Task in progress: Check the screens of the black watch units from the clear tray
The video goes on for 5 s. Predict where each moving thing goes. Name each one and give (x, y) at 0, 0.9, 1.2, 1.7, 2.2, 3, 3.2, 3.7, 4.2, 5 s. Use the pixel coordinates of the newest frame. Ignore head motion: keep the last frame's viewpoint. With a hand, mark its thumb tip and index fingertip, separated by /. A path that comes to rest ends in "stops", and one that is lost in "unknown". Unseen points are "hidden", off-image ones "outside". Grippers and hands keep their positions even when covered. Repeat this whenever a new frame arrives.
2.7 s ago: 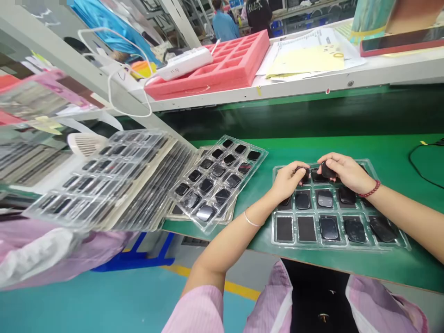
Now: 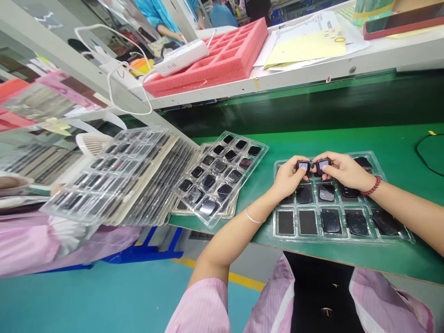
left hand: (308, 168)/(309, 161) (310, 164)/(309, 165) (309, 171)/(309, 160) (308, 167)/(310, 162) (307, 172)/(309, 159) (307, 166)/(309, 154) (307, 173)/(309, 152) (308, 168)/(310, 161) (307, 169)/(310, 161) (305, 168)/(306, 158)

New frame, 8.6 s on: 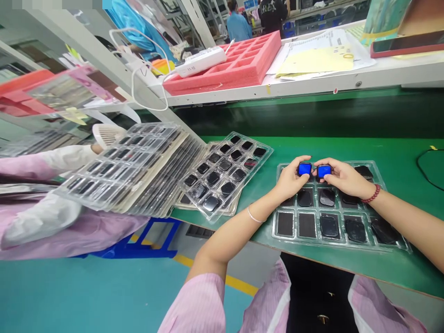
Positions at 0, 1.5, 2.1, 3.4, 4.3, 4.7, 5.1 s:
left hand: (308, 178)/(309, 159) (311, 171)/(310, 169) (308, 168)/(313, 166) (312, 176)/(313, 166) (309, 178)/(313, 160) stops
right hand: (323, 179)/(313, 168) (321, 172)/(315, 173) (319, 177)/(319, 178) (322, 179)/(316, 173) (322, 180)/(317, 169) stops

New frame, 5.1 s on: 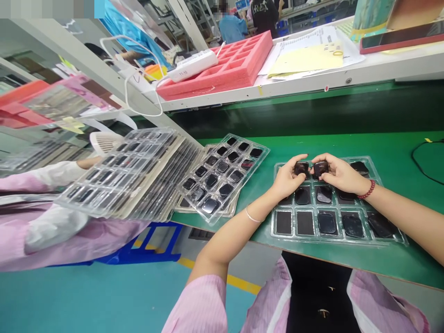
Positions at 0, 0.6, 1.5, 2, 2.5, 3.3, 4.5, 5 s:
black watch unit: (301, 168) (299, 167) (292, 152) (298, 159) (302, 164) (304, 167) stops
black watch unit: (321, 168) (319, 167) (326, 150) (325, 156) (321, 163) (322, 168) stops
left hand: (305, 176)/(307, 156) (303, 175)/(305, 157) (288, 150)/(301, 153) (301, 163)/(300, 155) (303, 176)/(305, 156) stops
right hand: (320, 177)/(311, 164) (323, 175)/(310, 166) (329, 147)/(313, 156) (324, 161)/(318, 154) (319, 174)/(313, 158) (318, 176)/(312, 166) stops

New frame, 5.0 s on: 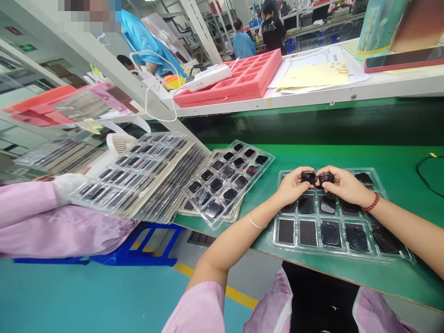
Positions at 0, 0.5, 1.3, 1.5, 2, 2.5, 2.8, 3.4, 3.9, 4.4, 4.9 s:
black watch unit: (309, 177) (306, 177) (307, 178) (306, 176) (308, 182) outside (303, 165) (312, 170) (306, 172) stops
black watch unit: (326, 179) (324, 180) (326, 181) (325, 180) (326, 180) (324, 175) (393, 224) (422, 305) (333, 168) (333, 172) (331, 174)
left hand: (310, 186)/(314, 172) (312, 182)/(312, 174) (308, 182)/(313, 171) (308, 185)/(313, 171) (309, 208)/(317, 176) unknown
right hand: (322, 186)/(315, 178) (322, 184)/(315, 179) (322, 188)/(316, 180) (322, 190)/(315, 179) (323, 188)/(317, 178) (327, 170)/(316, 164) (420, 240)/(368, 206) (420, 288)/(352, 252) (331, 176)/(324, 163) (332, 178)/(323, 169) (332, 181)/(322, 172)

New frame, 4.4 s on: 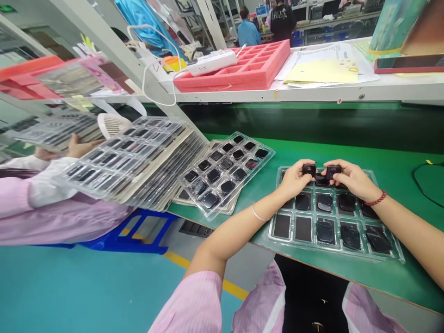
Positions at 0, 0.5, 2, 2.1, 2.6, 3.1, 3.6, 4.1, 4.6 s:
left hand: (310, 177)/(315, 164) (310, 179)/(315, 164) (310, 178)/(315, 166) (311, 178)/(315, 166) (313, 173)/(316, 168) (311, 179)/(315, 165) (311, 181)/(316, 164) (311, 168)/(311, 154) (310, 167)/(313, 157)
right hand: (332, 177)/(324, 167) (332, 180)/(323, 170) (332, 181)/(321, 171) (332, 181)/(321, 171) (328, 178)/(321, 173) (331, 181)/(321, 168) (331, 182)/(321, 167) (330, 173)/(324, 157) (330, 173)/(325, 159)

